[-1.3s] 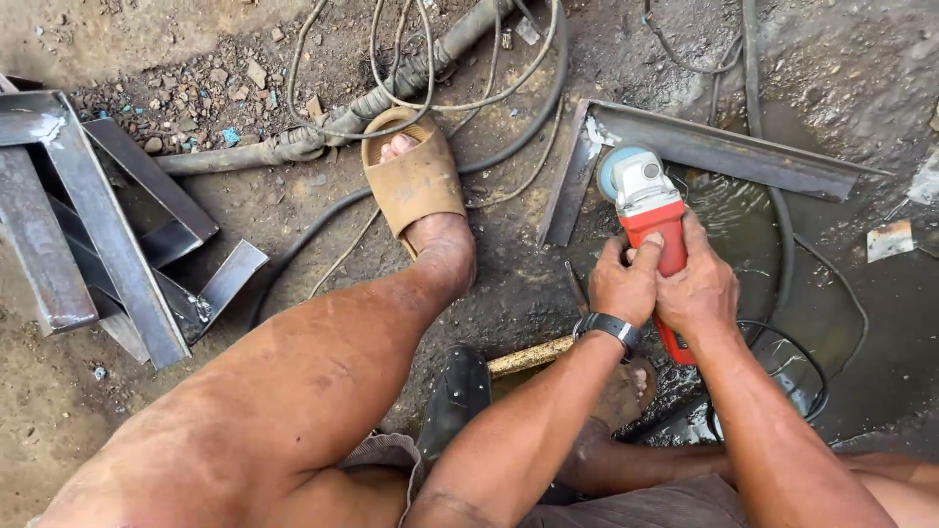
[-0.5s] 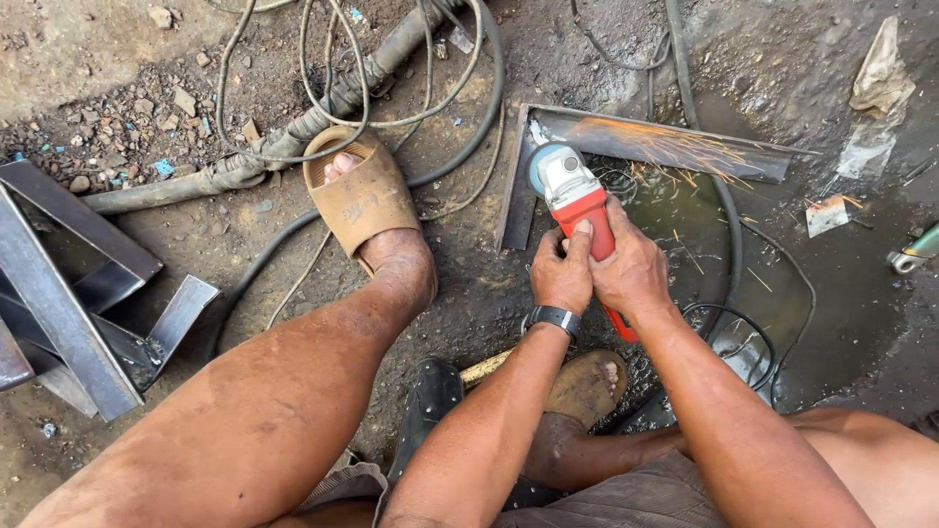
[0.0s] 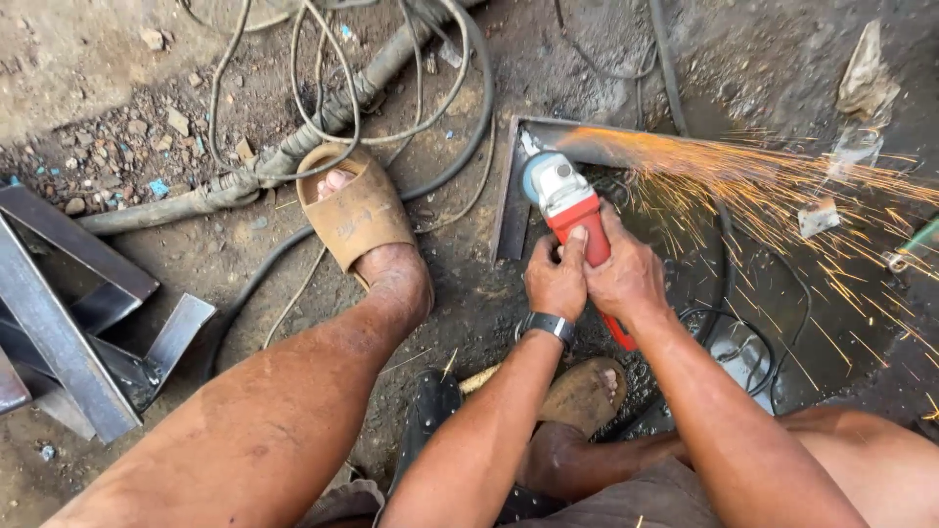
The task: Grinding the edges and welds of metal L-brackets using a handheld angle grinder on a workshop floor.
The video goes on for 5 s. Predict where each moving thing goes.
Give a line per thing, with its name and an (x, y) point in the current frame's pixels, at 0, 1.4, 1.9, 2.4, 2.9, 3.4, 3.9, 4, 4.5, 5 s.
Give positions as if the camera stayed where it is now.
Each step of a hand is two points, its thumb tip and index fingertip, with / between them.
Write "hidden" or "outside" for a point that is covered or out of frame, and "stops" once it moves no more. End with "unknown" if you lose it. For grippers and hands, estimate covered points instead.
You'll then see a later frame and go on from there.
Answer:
red angle grinder: (578, 229) (821, 198) outside outside outside outside outside outside outside outside
welded steel L-bracket: (613, 145) (613, 145) (613, 145) (613, 145) (613, 145) (628, 143) (641, 163) (662, 189) (734, 194) (681, 167)
left hand: (582, 232)/(568, 238) (821, 360)/(759, 235) (890, 461)/outside (835, 491)/(923, 341) (557, 203)/(550, 211) (628, 95)/(630, 147) (639, 148)/(654, 161) (661, 179)/(671, 197) (711, 167)/(691, 151) (653, 164)/(635, 141)
right hand: (578, 250)/(601, 204) (769, 229)/(782, 181) unknown

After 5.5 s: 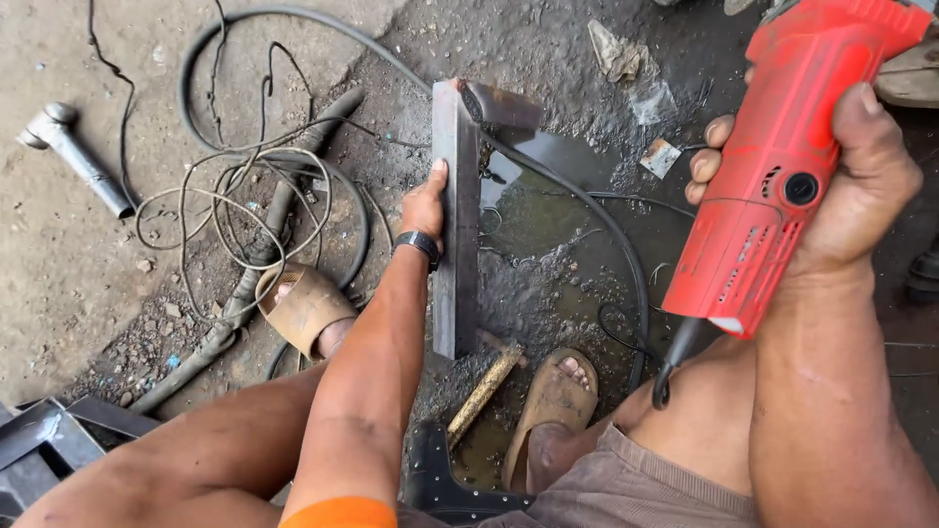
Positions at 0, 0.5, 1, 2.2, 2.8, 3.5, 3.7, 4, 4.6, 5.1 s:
red angle grinder: (788, 135) (758, 139) (761, 139) (775, 149) (766, 158) (773, 155) (754, 152) (709, 155) (632, 187) (534, 206)
welded steel L-bracket: (456, 183) (457, 181) (455, 180) (460, 226) (432, 241) (438, 233) (446, 241) (445, 250) stops
left hand: (436, 166)/(447, 184) (430, 156)/(442, 183) (482, 222)/(428, 195) (475, 269)/(442, 258) (451, 285)/(422, 288) (466, 272)/(430, 280) (475, 289)/(440, 287) (489, 261)/(462, 263) (596, 310)/(602, 252) (527, 262)/(530, 240)
right hand: (861, 103)/(764, 75) (811, 110)/(727, 79) (818, 114)/(735, 83) (829, 133)/(758, 88) (824, 143)/(752, 96) (816, 151)/(751, 108) (790, 155)/(731, 103) (726, 163)/(685, 125) (645, 160)/(614, 158) (517, 238)/(543, 188)

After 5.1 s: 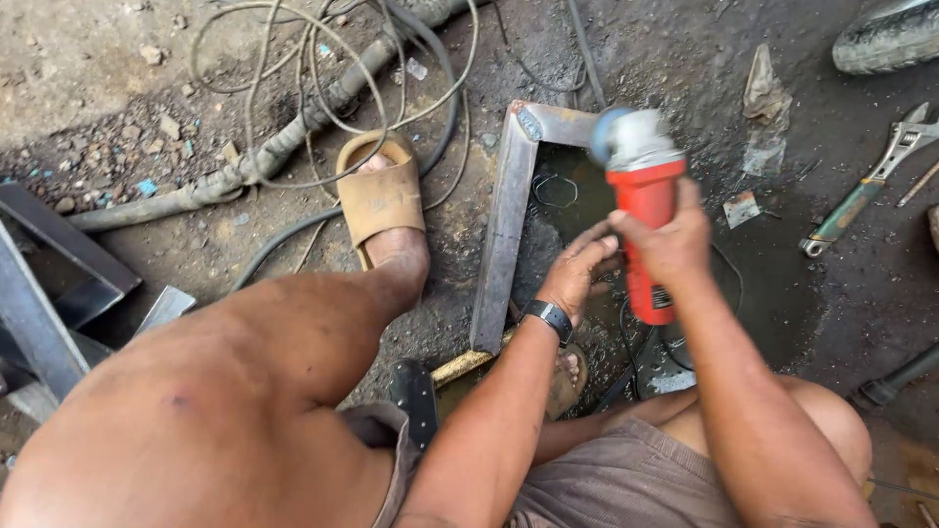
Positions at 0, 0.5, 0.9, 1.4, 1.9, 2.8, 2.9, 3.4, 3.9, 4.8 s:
red angle grinder: (646, 198) (578, 204) (581, 207) (581, 203) (585, 200) (580, 196) (577, 199) (578, 188) (566, 181) (578, 188)
left hand: (615, 249)/(607, 226) (580, 216)/(565, 221) (582, 217)/(569, 225) (583, 215)/(570, 222) (584, 211)/(574, 218) (581, 208)/(571, 215) (581, 208)/(571, 214) (582, 196)/(572, 207) (572, 187)/(564, 199) (582, 196)/(573, 208)
right hand: (614, 221)/(659, 184) (564, 226)/(598, 182) (571, 229)/(603, 186) (570, 222)/(605, 181) (572, 221)/(609, 176) (574, 214)/(603, 169) (573, 214)/(601, 170) (571, 203)/(597, 160) (565, 193)/(586, 150) (576, 201)/(597, 161)

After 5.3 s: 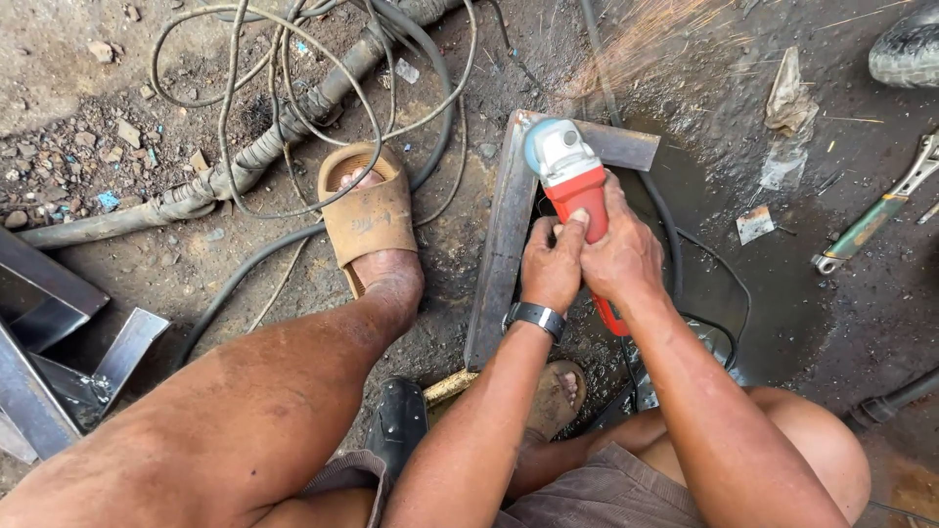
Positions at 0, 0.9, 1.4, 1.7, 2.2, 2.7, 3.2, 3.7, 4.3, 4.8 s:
red angle grinder: (580, 204) (577, 207) (610, 228) (592, 220) (588, 223) (590, 224) (586, 223) (591, 218) (589, 214) (583, 213)
left hand: (583, 214)/(572, 222) (583, 220)/(570, 221) (628, 243)/(599, 233) (610, 235)/(580, 233) (603, 236)/(577, 235) (604, 236)/(578, 233) (601, 235)/(576, 234) (606, 233)/(581, 232) (605, 229)/(581, 231) (601, 226)/(575, 229)
right hand: (578, 221)/(601, 172) (571, 229)/(603, 179) (595, 246)/(620, 208) (577, 241)/(608, 202) (580, 241)/(602, 205) (581, 240)/(606, 204) (581, 240)/(602, 203) (585, 238)/(607, 200) (589, 232)/(605, 199) (583, 231)/(599, 196)

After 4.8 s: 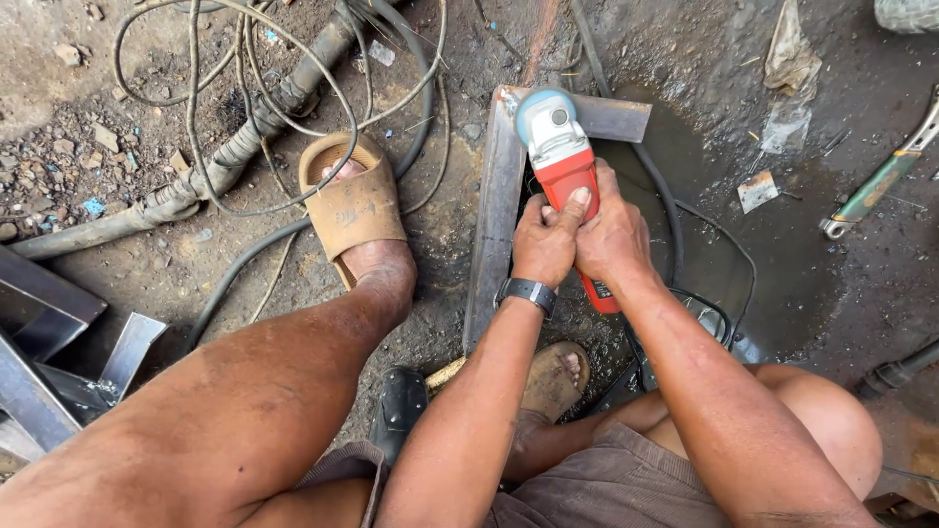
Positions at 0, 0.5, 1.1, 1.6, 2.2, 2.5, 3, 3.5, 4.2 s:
red angle grinder: (569, 185) (573, 185) (573, 182) (571, 180) (570, 175) (577, 186) (571, 208) (571, 202) (589, 220)
left hand: (588, 197)/(565, 202) (590, 197)/(567, 204) (594, 193)/(570, 200) (588, 193)/(568, 202) (587, 189)/(566, 197) (592, 196)/(570, 203) (588, 214)/(562, 227) (590, 207)/(563, 220) (609, 215)/(587, 226)
right hand: (569, 204)/(584, 166) (573, 201)/(588, 167) (574, 200)/(589, 162) (573, 199)/(589, 163) (569, 197)/(586, 159) (574, 202)/(591, 165) (573, 221)/(581, 187) (575, 215)/(581, 182) (588, 224)/(607, 184)

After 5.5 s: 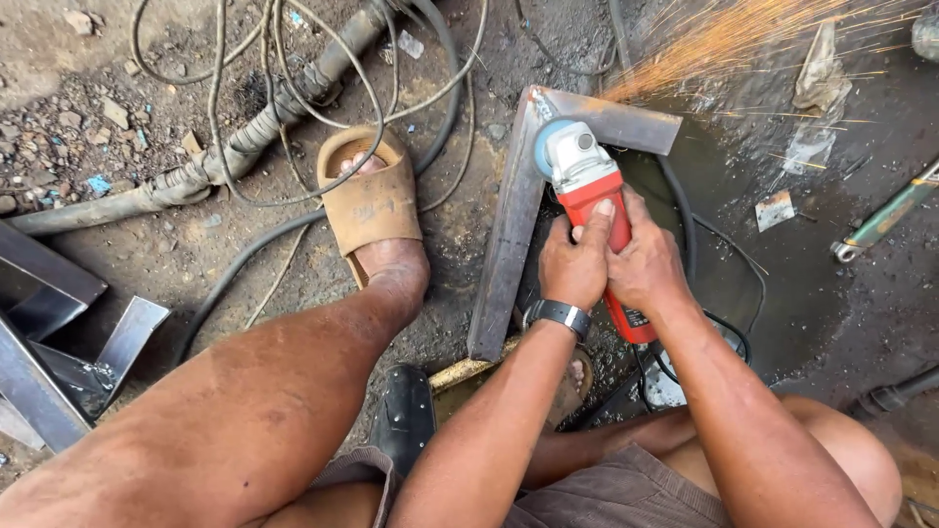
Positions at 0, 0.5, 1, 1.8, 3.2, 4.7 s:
red angle grinder: (594, 211) (598, 203) (598, 200) (600, 194) (595, 168) (594, 170)
left hand: (614, 207)/(589, 220) (613, 199)/(592, 215) (616, 194)/(594, 213) (619, 187)/(597, 209) (612, 165)/(589, 189) (612, 163)/(589, 187)
right hand: (590, 226)/(612, 184) (594, 217)/(616, 180) (600, 211)/(618, 177) (604, 198)/(620, 172) (596, 183)/(613, 155) (594, 181)/(610, 156)

